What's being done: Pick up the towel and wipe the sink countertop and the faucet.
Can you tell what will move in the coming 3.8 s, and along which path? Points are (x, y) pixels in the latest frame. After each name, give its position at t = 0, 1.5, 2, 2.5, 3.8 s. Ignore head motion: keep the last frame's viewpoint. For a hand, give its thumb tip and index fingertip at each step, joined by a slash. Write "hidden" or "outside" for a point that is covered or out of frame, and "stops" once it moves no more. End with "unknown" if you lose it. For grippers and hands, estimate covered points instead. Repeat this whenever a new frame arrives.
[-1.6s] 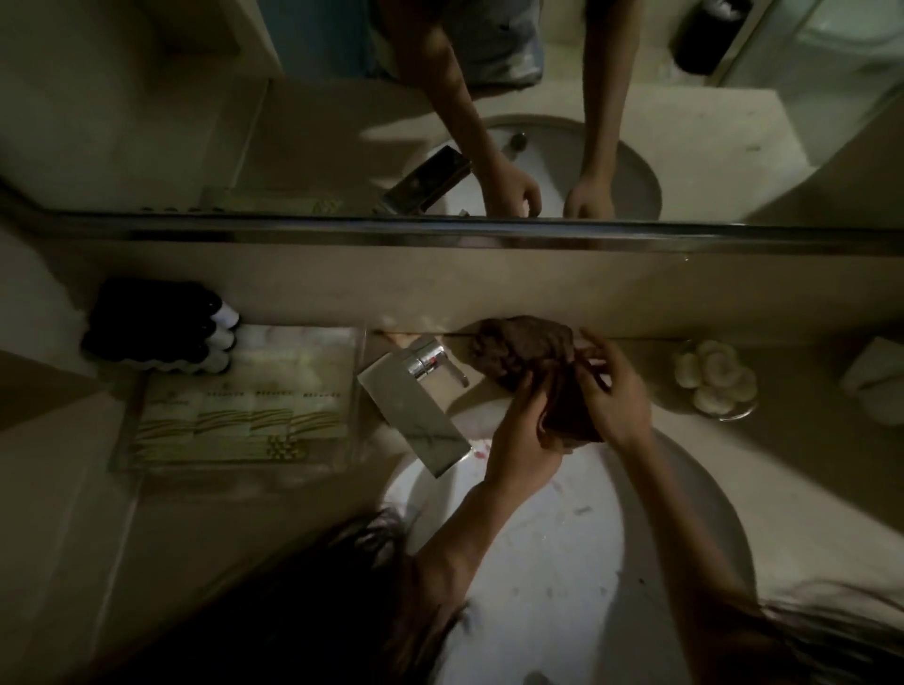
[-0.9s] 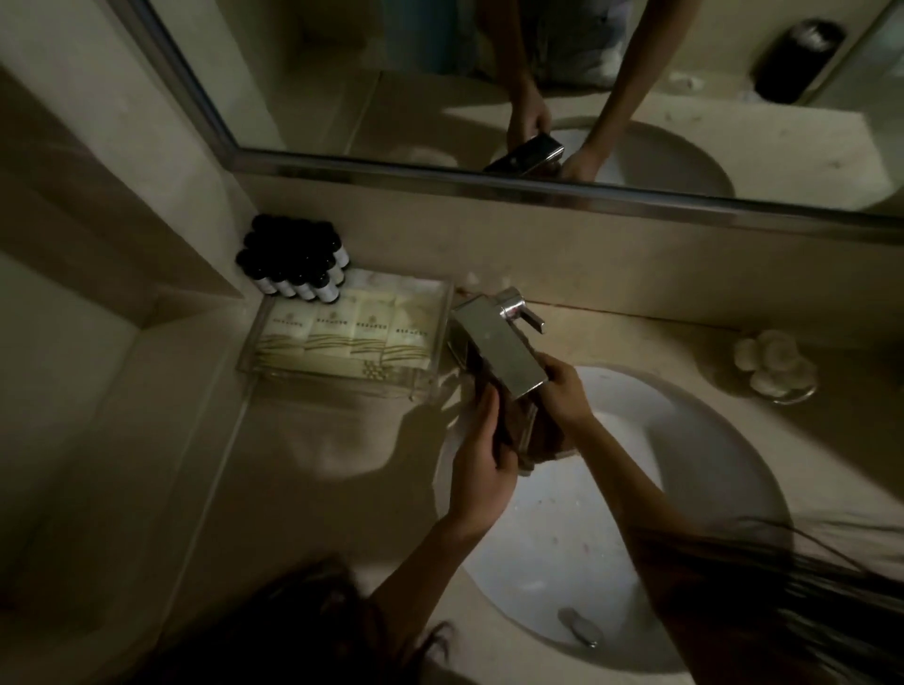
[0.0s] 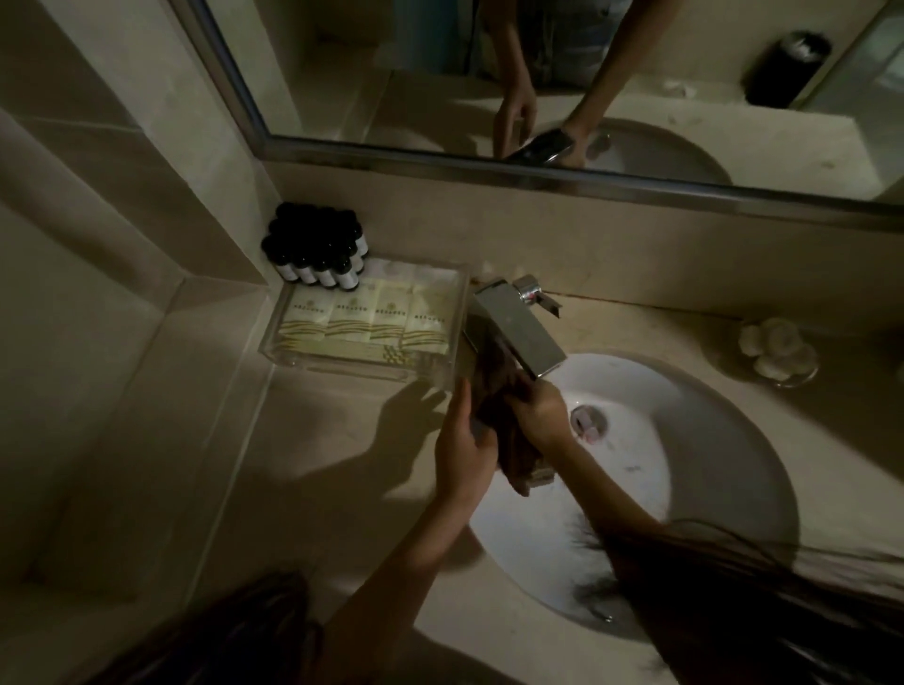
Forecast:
brown towel: (508, 417) (500, 433) (506, 412) (515, 458) (623, 364)
left hand: (485, 424)/(462, 375) (470, 446)/(457, 403) (465, 437)/(451, 388) (465, 454)/(462, 411) (508, 425)/(493, 378)
right hand: (511, 392)/(506, 386) (489, 421)/(473, 395) (519, 390)/(513, 373) (501, 440)/(487, 421) (660, 340)/(648, 314)

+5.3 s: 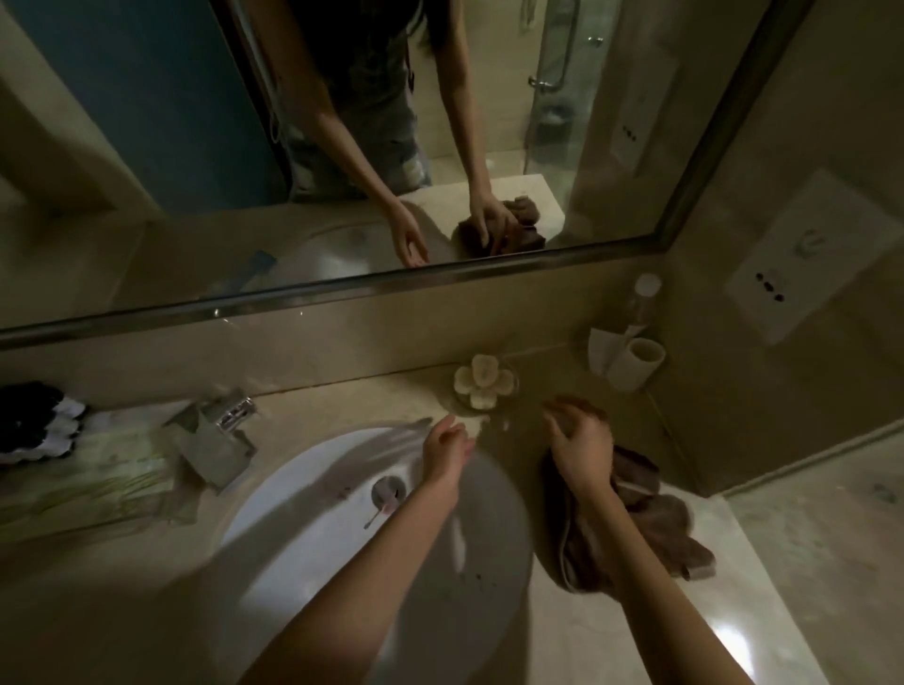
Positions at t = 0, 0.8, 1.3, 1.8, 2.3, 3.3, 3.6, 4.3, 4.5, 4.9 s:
brown towel: (621, 520) (621, 520) (621, 520) (621, 520) (597, 504) (281, 648) hidden hidden hidden hidden
glass dish of small white soaps: (484, 383) (334, 401) (308, 404) (316, 405) (316, 405) (316, 405) (316, 405) hidden hidden hidden
left hand: (463, 436)/(457, 421) (338, 426)/(323, 415) (309, 433)/(296, 420) (440, 467)/(421, 444) (623, 540)/(570, 462) outside unknown
right hand: (547, 417)/(549, 405) (360, 396)/(352, 384) (340, 398)/(337, 382) (532, 431)/(538, 410) (598, 551)/(639, 507) outside unknown

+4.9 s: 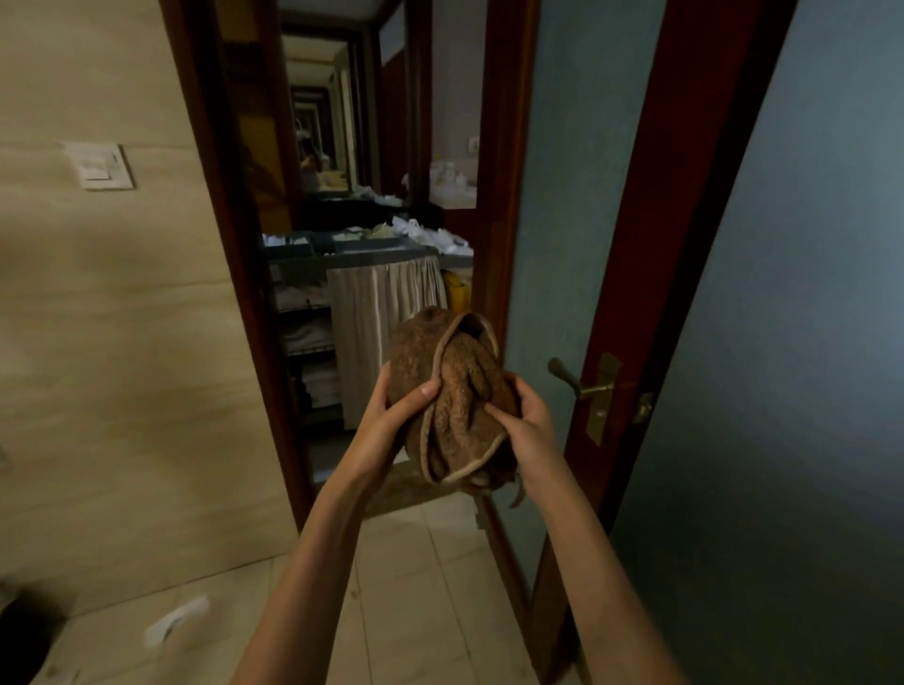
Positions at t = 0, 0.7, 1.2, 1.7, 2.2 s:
brown towel: (452, 401) (402, 314) (360, 272) (363, 253) (365, 224)
left hand: (445, 389)/(422, 351) (403, 303)/(379, 282) (363, 258)/(344, 247) (352, 232)/(348, 229) (357, 207)/(354, 207)
right hand: (476, 402)/(483, 374) (402, 312)/(409, 298) (350, 247)/(360, 259) (356, 234)/(370, 248) (368, 215)/(365, 218)

